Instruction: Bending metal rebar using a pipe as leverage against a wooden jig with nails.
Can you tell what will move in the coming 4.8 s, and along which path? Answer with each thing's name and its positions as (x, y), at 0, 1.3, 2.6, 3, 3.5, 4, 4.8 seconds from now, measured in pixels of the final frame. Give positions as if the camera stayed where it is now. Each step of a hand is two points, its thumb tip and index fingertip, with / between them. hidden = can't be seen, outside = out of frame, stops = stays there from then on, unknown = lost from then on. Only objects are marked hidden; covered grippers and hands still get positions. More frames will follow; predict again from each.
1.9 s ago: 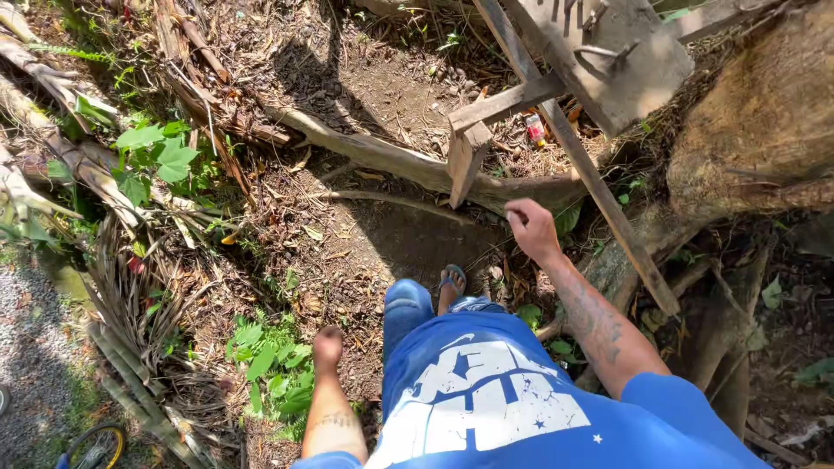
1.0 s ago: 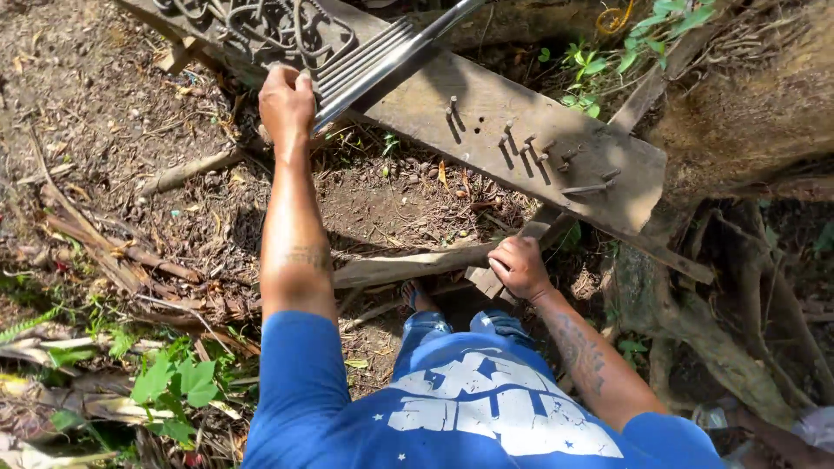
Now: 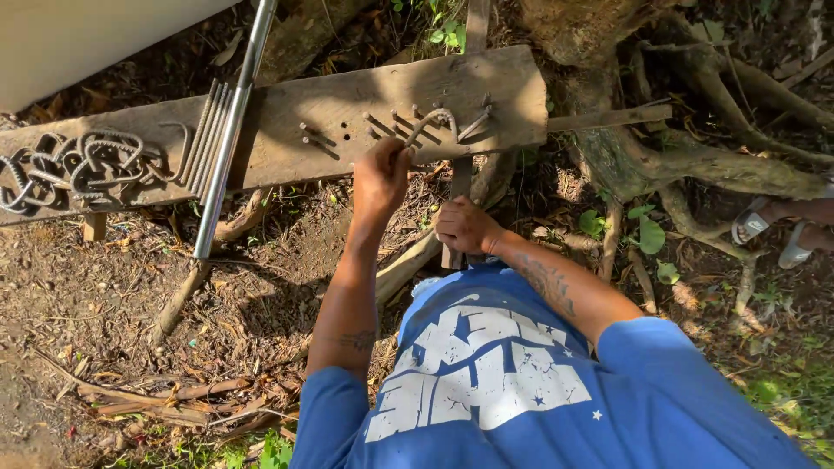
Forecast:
curved rebar hook: (434, 120) (490, 91) (182, 178) (131, 168) (141, 171) stops
short rebar rod: hidden hidden hidden hidden hidden (212, 128) (386, 189)
left hand: (408, 149)/(407, 154) (469, 112)/(465, 108) (166, 216)/(175, 211) (168, 186)/(147, 190) (202, 149)/(203, 142) (201, 142)/(205, 143) (374, 217)/(370, 209)
right hand: (439, 236)/(444, 232) (454, 248)/(445, 240) (428, 231)/(433, 229) (423, 230)/(429, 229) (422, 237)/(425, 236) (415, 237)/(422, 237) (416, 217)/(412, 203)

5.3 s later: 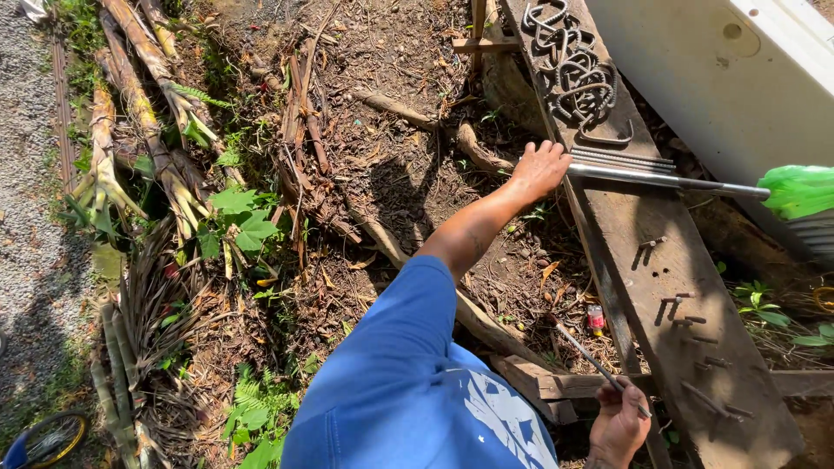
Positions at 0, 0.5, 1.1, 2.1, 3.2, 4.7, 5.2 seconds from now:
long steel pipe: (652, 180) (645, 198) (481, 312) (573, 384) (563, 381) (781, 441) outside
short rebar rod: (596, 363) (637, 413) (747, 411) (724, 396) (734, 398) (763, 451) (709, 352)
left hand: (556, 167)/(564, 150) (540, 235)/(539, 231) (467, 367)/(450, 372) outside/(521, 465) (550, 459)/(537, 461) (700, 456)/(715, 458) (708, 331)/(726, 326)
right hand: (638, 388)/(622, 381) (670, 463)/(656, 442) (776, 467)/(775, 448) (742, 441)/(746, 432) (743, 438)/(755, 433) outside outside

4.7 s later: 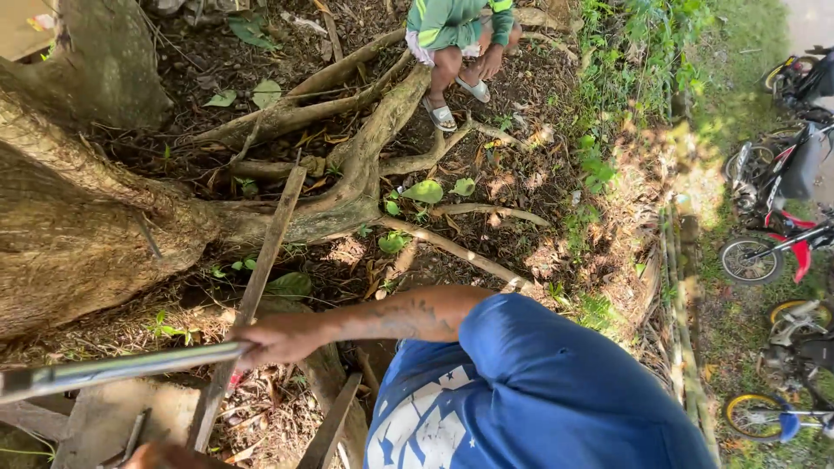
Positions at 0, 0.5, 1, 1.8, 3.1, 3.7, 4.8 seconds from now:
long steel pipe: (124, 366) (312, 313) (313, 294) (221, 295) (198, 304) (216, 321) (216, 330)
short rebar rod: (136, 434) (128, 438) (127, 457) (120, 468) outside outside outside
left hand: (206, 437)/(193, 421) outside outside outside outside outside (271, 273)/(256, 266)
right hand: (242, 365)/(234, 363) (320, 319)/(325, 314) (318, 305)/(314, 296) (225, 319)/(206, 307) (209, 325)/(180, 322) (228, 340)/(196, 337) (287, 260)/(266, 250)

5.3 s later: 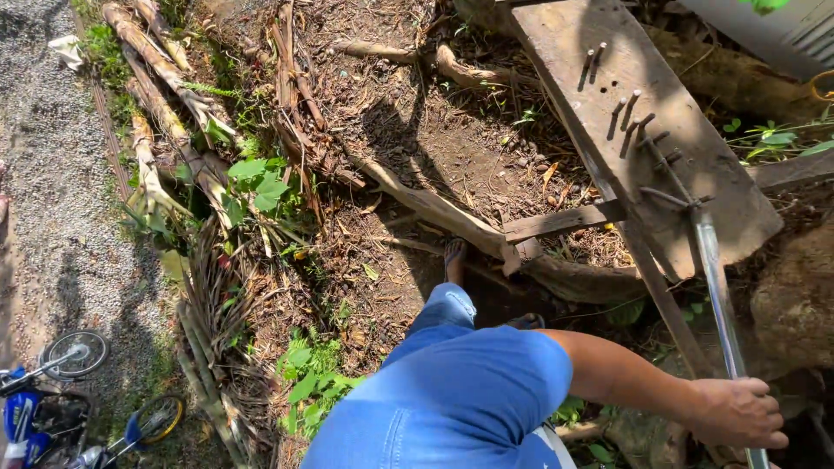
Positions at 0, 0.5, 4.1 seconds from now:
long steel pipe: (726, 332) (732, 345) (614, 322)
short rebar rod: (669, 172) (672, 178) (713, 210)
left hand: (747, 441)/(774, 438) outside (487, 423)/(487, 406)

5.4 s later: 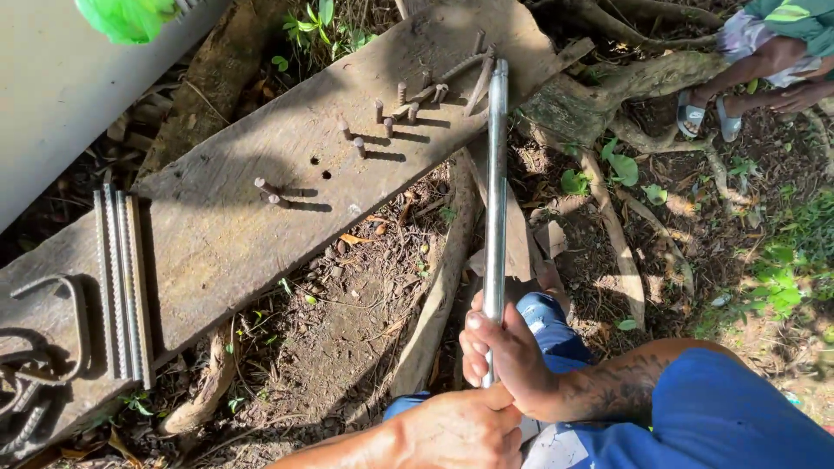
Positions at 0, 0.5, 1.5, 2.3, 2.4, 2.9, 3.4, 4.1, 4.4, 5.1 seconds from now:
long steel pipe: (496, 224) (448, 222) (553, 198) (528, 290) (537, 295) (541, 298) (507, 242) (533, 271) (544, 282) (553, 275)
short rebar rod: (453, 73) (455, 69) (457, 64) (472, 62) (462, 66) hidden hidden (454, 133) (454, 114) (453, 59)
left hand: (495, 449)/(491, 438) (415, 423)/(416, 424) (677, 329)/(672, 338) (672, 406)/(672, 413) (662, 416)/(660, 415) (667, 418)/(675, 427) (690, 354)/(693, 368) (683, 353)/(691, 367) (690, 364)/(700, 380) (692, 367)/(703, 386)
right hand: (474, 319)/(475, 315) (412, 316)/(420, 309) (643, 262)/(612, 276) (540, 45)/(533, 25) (534, 59)/(527, 47) unknown

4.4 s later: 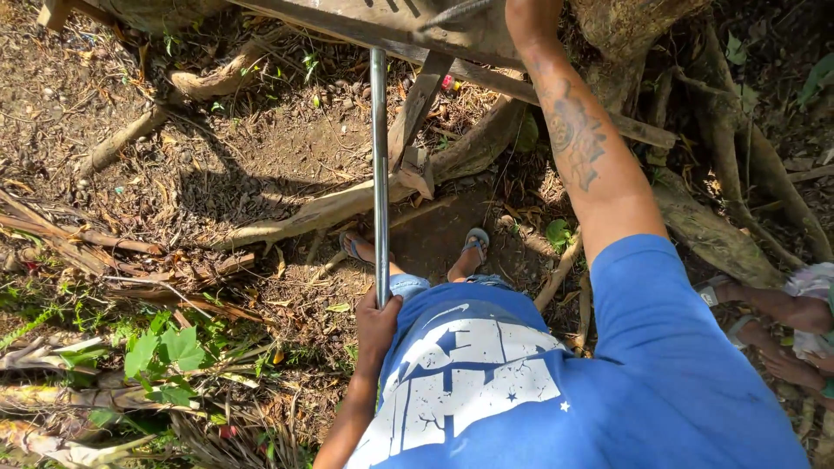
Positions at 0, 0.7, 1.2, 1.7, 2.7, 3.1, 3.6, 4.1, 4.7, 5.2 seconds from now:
long steel pipe: (380, 176) (390, 179) (403, 174) (460, 156) (507, 150) (557, 158) (574, 124) (563, 95) (555, 102) (553, 121)
short rebar rod: (453, 41) (487, 5) (486, 6) outside outside outside outside outside outside outside
left hand: (398, 296)/(392, 305) (397, 298)/(389, 309) (408, 295)/(402, 305) (439, 276)/(432, 278) (518, 280)/(508, 278) (605, 268)/(605, 264) (649, 244)/(659, 236) (671, 207)/(677, 193) (653, 201)/(659, 187) (625, 229)/(627, 226)

